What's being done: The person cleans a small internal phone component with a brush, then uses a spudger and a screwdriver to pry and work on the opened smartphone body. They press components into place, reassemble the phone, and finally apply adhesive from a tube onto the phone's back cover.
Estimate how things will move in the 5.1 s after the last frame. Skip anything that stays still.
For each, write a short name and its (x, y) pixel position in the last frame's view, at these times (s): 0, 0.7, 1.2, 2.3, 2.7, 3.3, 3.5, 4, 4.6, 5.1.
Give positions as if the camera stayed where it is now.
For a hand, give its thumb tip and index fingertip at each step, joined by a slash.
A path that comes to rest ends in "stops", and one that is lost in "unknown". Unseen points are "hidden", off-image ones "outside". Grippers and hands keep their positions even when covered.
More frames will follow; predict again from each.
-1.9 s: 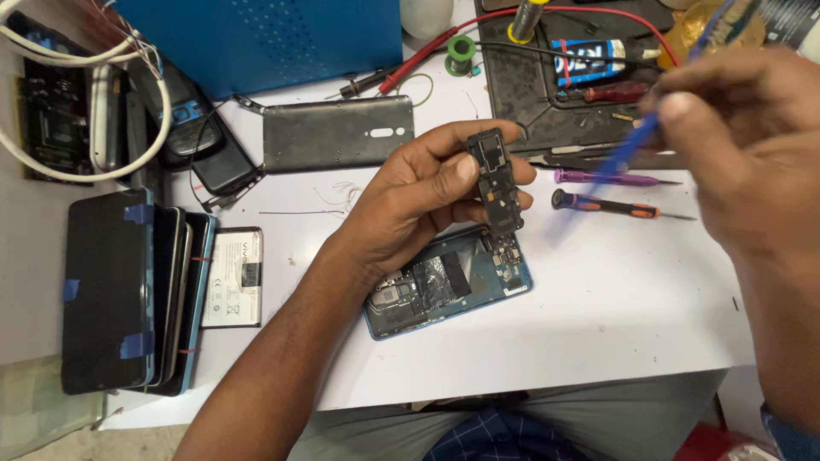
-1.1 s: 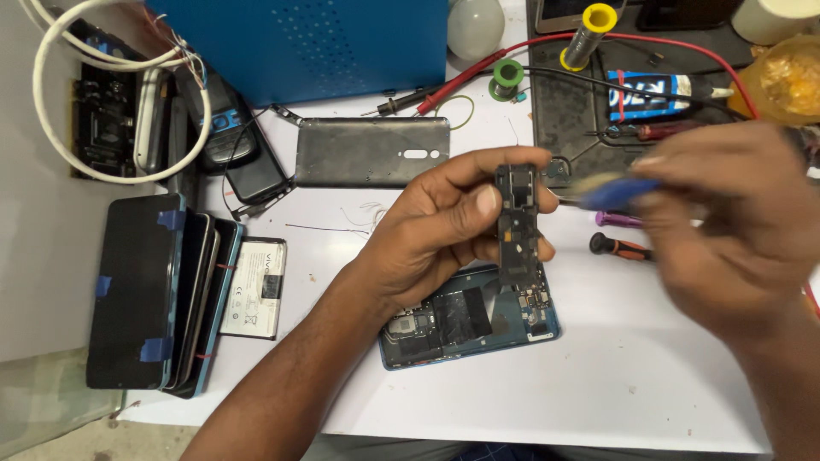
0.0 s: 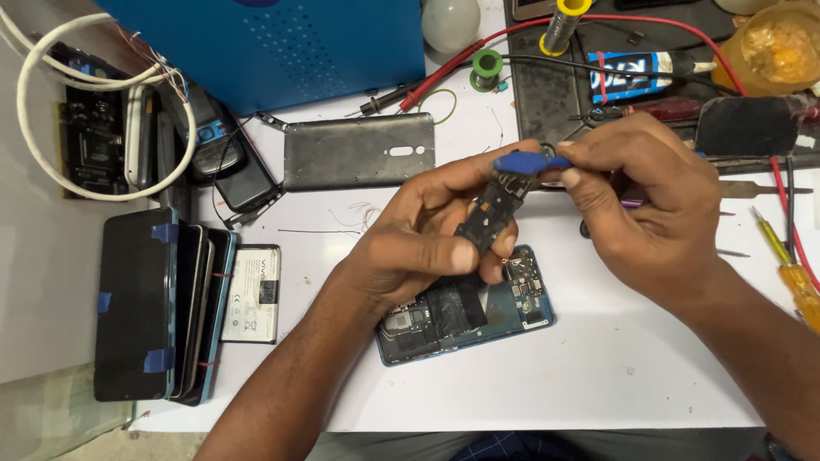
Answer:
small black phone speaker module: (493, 211) (503, 206) (501, 214) (494, 198) (494, 191) (497, 201) (502, 199) (496, 189) (487, 177) (488, 177)
blue cleaning brush: (596, 163) (594, 191) (612, 166) (601, 169) (582, 191) (601, 164) (600, 161) (607, 157) (596, 170) (621, 148)
left hand: (472, 243)/(529, 160) (495, 273)/(525, 150) (501, 273)/(522, 148) (494, 261)/(511, 126) (494, 253)/(509, 121) (509, 250)/(519, 138) (501, 245)/(515, 144) (493, 239)/(511, 133) (479, 215)/(504, 129) (492, 202)/(518, 147)
right hand: (570, 172)/(575, 159) (564, 202)/(569, 193) (583, 169)/(577, 158) (571, 173)/(578, 159) (552, 197)/(564, 191) (569, 166)/(577, 159) (570, 164)/(578, 157) (578, 156)/(591, 152) (563, 180)/(567, 166) (600, 155)/(610, 133)

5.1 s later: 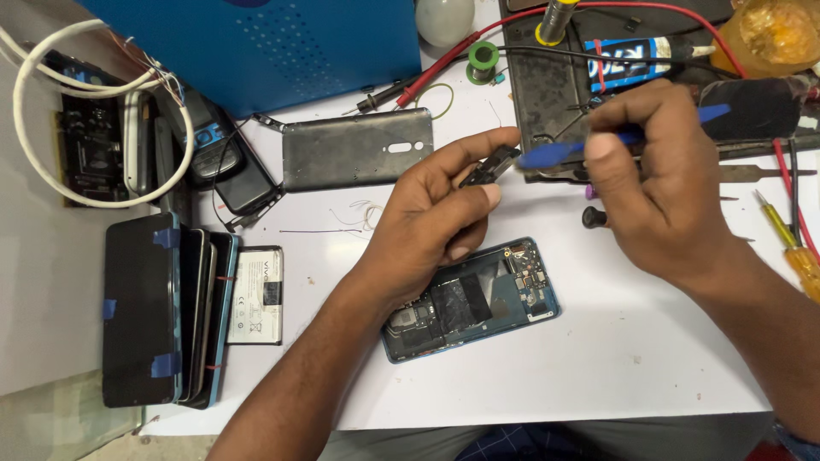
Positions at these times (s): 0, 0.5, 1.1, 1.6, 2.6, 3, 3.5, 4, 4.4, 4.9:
small black phone speaker module: (488, 170) (494, 172) (502, 190) (502, 191) (527, 215) (538, 222) (553, 230) (549, 237) stops
blue cleaning brush: (621, 136) (613, 153) (623, 139) (614, 153) (672, 164) (632, 181) (635, 183) (636, 187) stops
left hand: (492, 195)/(516, 139) (500, 202)/(527, 137) (506, 231)/(537, 141) (519, 245)/(526, 135) (532, 275)/(539, 143) (540, 287)/(553, 159) (540, 283)/(552, 164) (518, 267)/(555, 170) (511, 269)/(555, 173) (520, 264)/(526, 233)
right hand: (600, 143)/(609, 122) (562, 168)/(591, 154) (574, 143)/(606, 140) (576, 153)/(606, 142) (745, 101)/(667, 135) (597, 181)/(576, 186) (603, 186)/(589, 200) (609, 193)/(598, 211) (613, 195)/(590, 203) (597, 218)/(566, 212)

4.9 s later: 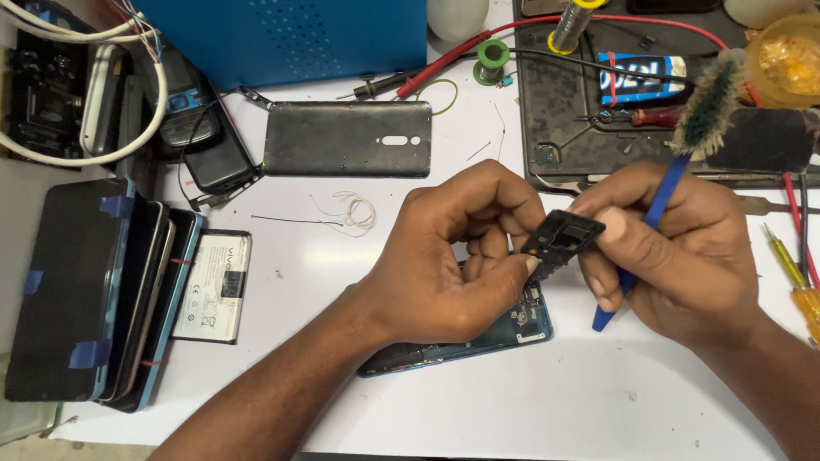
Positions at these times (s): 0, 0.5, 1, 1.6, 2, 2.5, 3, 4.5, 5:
small black phone speaker module: (556, 245) (555, 245) (544, 240) (516, 210) (498, 202) (492, 206) (507, 205) (477, 181) (497, 172)
blue cleaning brush: (665, 192) (658, 193) (644, 191) (590, 196) (582, 197) (569, 214) (569, 209) (573, 182) (568, 191)
left hand: (521, 269)/(531, 232) (520, 274)/(532, 212) (531, 258)/(557, 168) (498, 214)/(532, 146) (483, 201)/(526, 139) (486, 193)/(527, 126) (487, 205)/(546, 146) (468, 168)/(513, 124) (514, 208)/(513, 111)
right hand: (612, 223)/(575, 215) (611, 221)/(573, 221) (595, 213)/(567, 216) (597, 198)/(568, 220) (576, 197)/(560, 199) (559, 216)/(550, 212) (556, 212)/(544, 200) (562, 188)/(550, 199) (561, 195)/(550, 206)

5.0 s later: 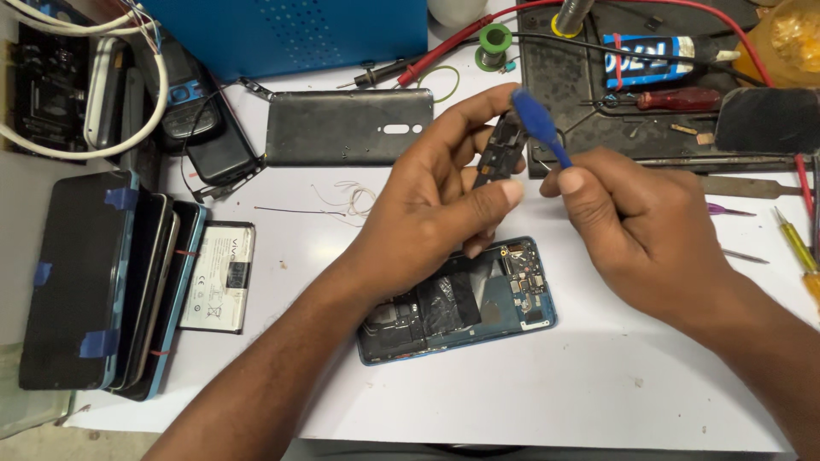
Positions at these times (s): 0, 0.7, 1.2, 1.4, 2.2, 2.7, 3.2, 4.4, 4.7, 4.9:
small black phone speaker module: (498, 156) (493, 153) (480, 136) (471, 152) (524, 199) (518, 188) (514, 216) (529, 283) stops
blue cleaning brush: (571, 174) (561, 188) (642, 112) (689, 111) (678, 156) stops
left hand: (516, 192)/(514, 94) (500, 187)/(518, 98) (490, 170)/(486, 90) (476, 140)/(480, 92) (515, 190)/(505, 181) (510, 182)/(504, 160) (517, 201)/(489, 138) (477, 252)/(487, 245) (469, 254)/(486, 242) (477, 259)/(485, 243)
right hand: (564, 179)/(554, 191) (554, 192)/(555, 202) (626, 115)/(633, 106) (657, 120)/(658, 104) (547, 214)/(552, 185) (563, 193)/(565, 163) (537, 281)/(506, 162) (543, 347)/(533, 242) stops

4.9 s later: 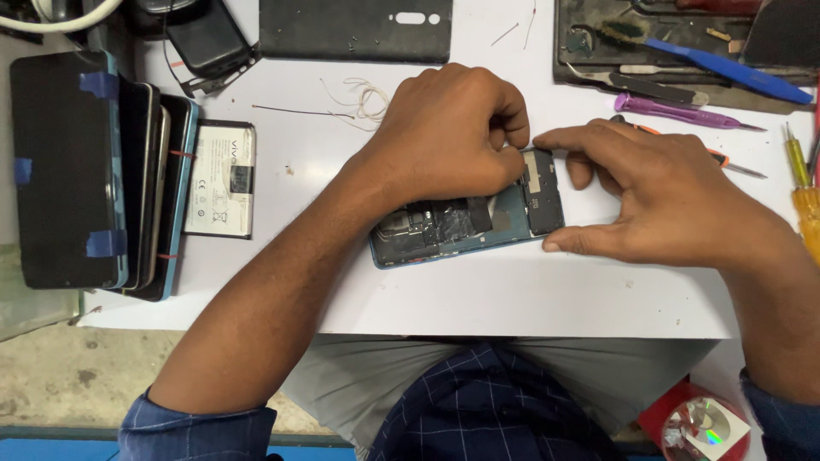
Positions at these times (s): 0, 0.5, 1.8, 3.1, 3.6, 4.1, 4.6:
left hand: (500, 164)/(507, 149) (509, 157)/(509, 151) (536, 184)/(505, 149) (543, 184)/(514, 147) (548, 156)/(521, 143) (547, 159)/(520, 149) (535, 177)/(519, 152)
right hand: (546, 253)/(548, 146) (550, 245)/(543, 155) (587, 225)/(550, 138) (585, 239)/(568, 178) (576, 242)/(556, 189) (575, 242)/(551, 189) (545, 268)/(541, 207)

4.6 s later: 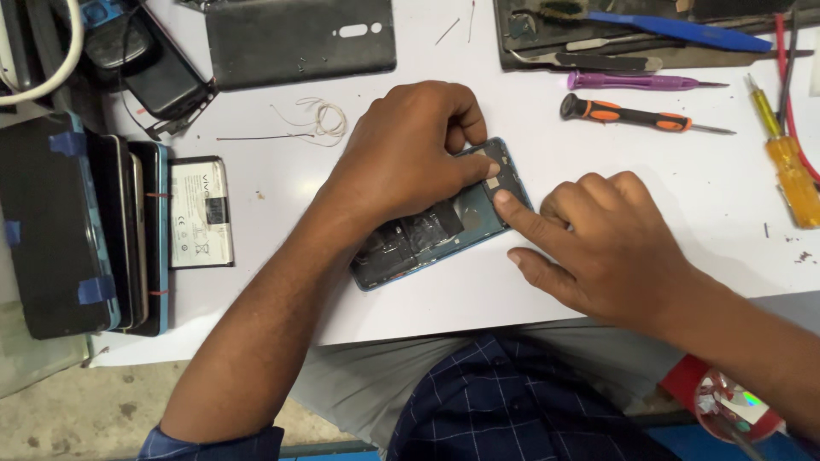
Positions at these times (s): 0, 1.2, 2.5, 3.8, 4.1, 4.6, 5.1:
small black phone speaker module: (502, 183) (502, 189) (510, 193) (604, 252) (643, 280) (656, 299) (670, 319)
opened blue smartphone body: (439, 218) (435, 223) (443, 225) (509, 266) (524, 293) (537, 313) (553, 333)
left hand: (489, 170)/(470, 147) (476, 165)/(452, 149) (502, 162)/(460, 146) (586, 269)/(582, 238) (638, 298)/(622, 278) (656, 337)/(634, 298) (687, 353)/(647, 307)
right hand: (514, 257)/(499, 198) (517, 268)/(510, 208) (526, 268)/(521, 214) (590, 257)/(579, 233) (620, 289)/(606, 266) (638, 313)/(616, 287) (647, 327)/(629, 305)

